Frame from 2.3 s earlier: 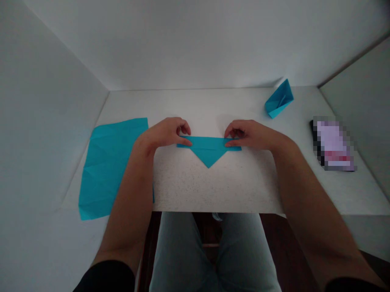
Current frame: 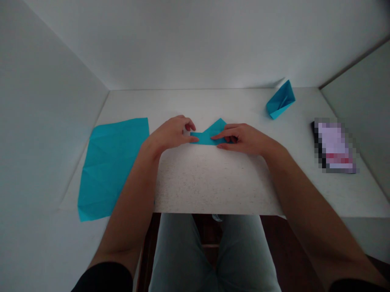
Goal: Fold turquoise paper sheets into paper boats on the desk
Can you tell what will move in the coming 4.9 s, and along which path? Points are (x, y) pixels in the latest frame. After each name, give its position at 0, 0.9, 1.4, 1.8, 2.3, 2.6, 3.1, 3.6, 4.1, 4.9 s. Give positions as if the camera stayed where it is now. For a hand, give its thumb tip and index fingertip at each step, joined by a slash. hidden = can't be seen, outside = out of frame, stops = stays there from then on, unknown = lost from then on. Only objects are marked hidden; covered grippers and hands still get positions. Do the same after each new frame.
turquoise folded paper boat: (214, 134) (212, 132) (212, 139) (214, 141) (214, 141) (214, 141) (214, 141) (212, 138) (213, 136) (222, 114)
left hand: (197, 141)/(194, 132) (199, 142)/(197, 136) (210, 161)/(213, 125) (212, 163)/(220, 135) (211, 163)/(219, 137) (211, 162)/(219, 136) (211, 162)/(219, 136) (206, 156)/(203, 125) (204, 150)/(198, 128) (203, 125)/(198, 117)
right hand: (219, 147)/(212, 141) (219, 142)/(212, 138) (222, 135)/(214, 126) (226, 131)/(226, 119) (228, 131)/(225, 126) (231, 128)/(228, 131) (230, 128)/(226, 124) (230, 135)/(233, 129) (230, 139)/(231, 131) (241, 113)/(241, 111)

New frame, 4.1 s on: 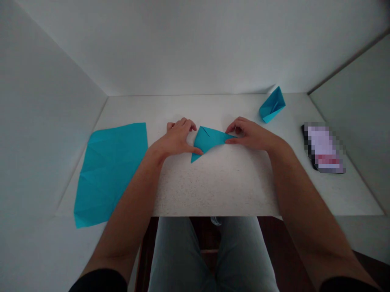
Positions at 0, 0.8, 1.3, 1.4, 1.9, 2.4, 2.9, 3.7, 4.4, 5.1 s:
turquoise folded paper boat: (208, 140) (216, 119) (216, 119) (216, 119) (220, 123) (212, 122) (209, 131) stops
left hand: (200, 154)/(194, 132) (198, 129)/(193, 122) (202, 135)/(194, 130) (202, 134)/(194, 130) (199, 132)/(196, 128) (212, 138)/(202, 108) (206, 137)/(206, 128) (198, 134)/(199, 128) (196, 130)/(199, 122) (197, 133)/(204, 128)
right hand: (224, 142)/(226, 135) (233, 118)/(234, 115) (230, 124)/(231, 111) (230, 124)/(232, 112) (229, 118)/(237, 107) (219, 134)/(208, 128) (222, 133)/(217, 132) (225, 131)/(223, 131) (225, 130)/(221, 128) (218, 136)/(210, 134)

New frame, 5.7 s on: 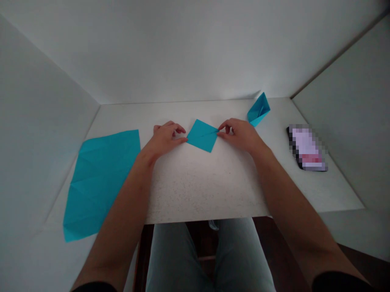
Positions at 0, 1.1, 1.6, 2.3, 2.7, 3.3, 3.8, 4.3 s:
turquoise folded paper boat: (202, 135) (203, 129) (206, 121) (204, 127) (206, 126) (214, 130) (215, 131) (207, 136)
left hand: (185, 139)/(183, 135) (187, 130)/(184, 130) (189, 128)/(187, 126) (188, 124)/(184, 127) (188, 125)/(187, 121) (200, 138)/(196, 135) (204, 150)/(201, 132) (209, 169)/(210, 115)
right hand: (218, 133)/(219, 131) (219, 126)/(219, 125) (222, 120)/(221, 116) (220, 121)/(221, 120) (222, 119)/(222, 115) (225, 114)/(225, 110) (221, 119)/(219, 107) (207, 140)/(209, 105)

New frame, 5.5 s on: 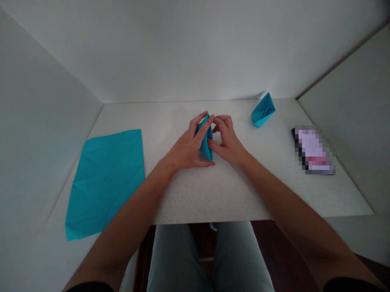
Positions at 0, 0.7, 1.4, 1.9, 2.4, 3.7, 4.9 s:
turquoise folded paper boat: (207, 138) (206, 135) (204, 128) (207, 127) (205, 138) (206, 120) (210, 120)
left hand: (215, 165)/(215, 115) (217, 157)/(212, 115) (203, 128)/(199, 118) (204, 136)/(205, 125) (207, 133)/(203, 137) (202, 126)/(197, 124) (189, 114)/(186, 127)
right hand: (207, 142)/(205, 116) (215, 127)/(211, 124) (213, 129)/(215, 129) (215, 130)/(213, 125) (210, 136)/(215, 137) (233, 112)/(236, 117) (236, 108)/(223, 119)

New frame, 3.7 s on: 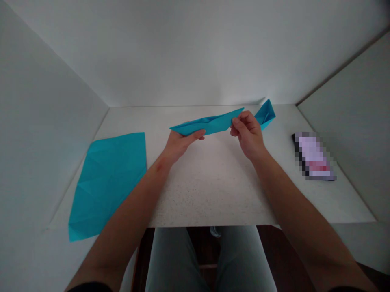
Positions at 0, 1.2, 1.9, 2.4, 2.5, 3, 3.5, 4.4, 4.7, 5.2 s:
turquoise folded paper boat: (208, 124) (212, 125) (211, 126) (209, 129) (209, 130) (205, 131) (208, 127) (236, 117) stops
left hand: (204, 130)/(199, 128) (192, 119)/(189, 131) (187, 115)/(186, 133) (189, 122)/(190, 129) (188, 123)/(189, 129) (185, 122)/(187, 123) (183, 119)/(180, 114) (185, 120)/(185, 119) (187, 123)/(185, 118) (147, 152)/(140, 138)
right hand: (235, 117)/(237, 122) (237, 114)/(225, 124) (242, 110)/(229, 112) (228, 120)/(227, 123) (227, 123)/(225, 123) (224, 133)/(221, 130) (219, 136)/(217, 135) (222, 129)/(228, 130) (216, 140)/(223, 144) (214, 144)/(219, 147)

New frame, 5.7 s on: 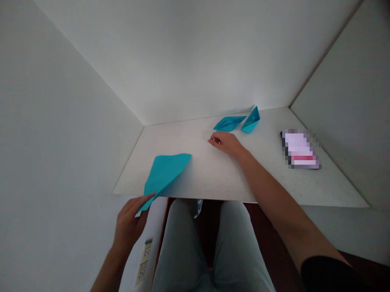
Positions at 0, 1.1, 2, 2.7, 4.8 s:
creased turquoise paper sheet: (162, 175) (197, 153) (200, 146) (199, 156) (195, 155)
left hand: (146, 203)/(151, 197) (198, 128)/(193, 127) (184, 134)/(185, 130) (198, 155)/(193, 143) (192, 140)/(189, 144)
right hand: (209, 140)/(213, 143) (212, 134)/(210, 138) (218, 137)/(215, 142) (209, 147)/(209, 139) unknown

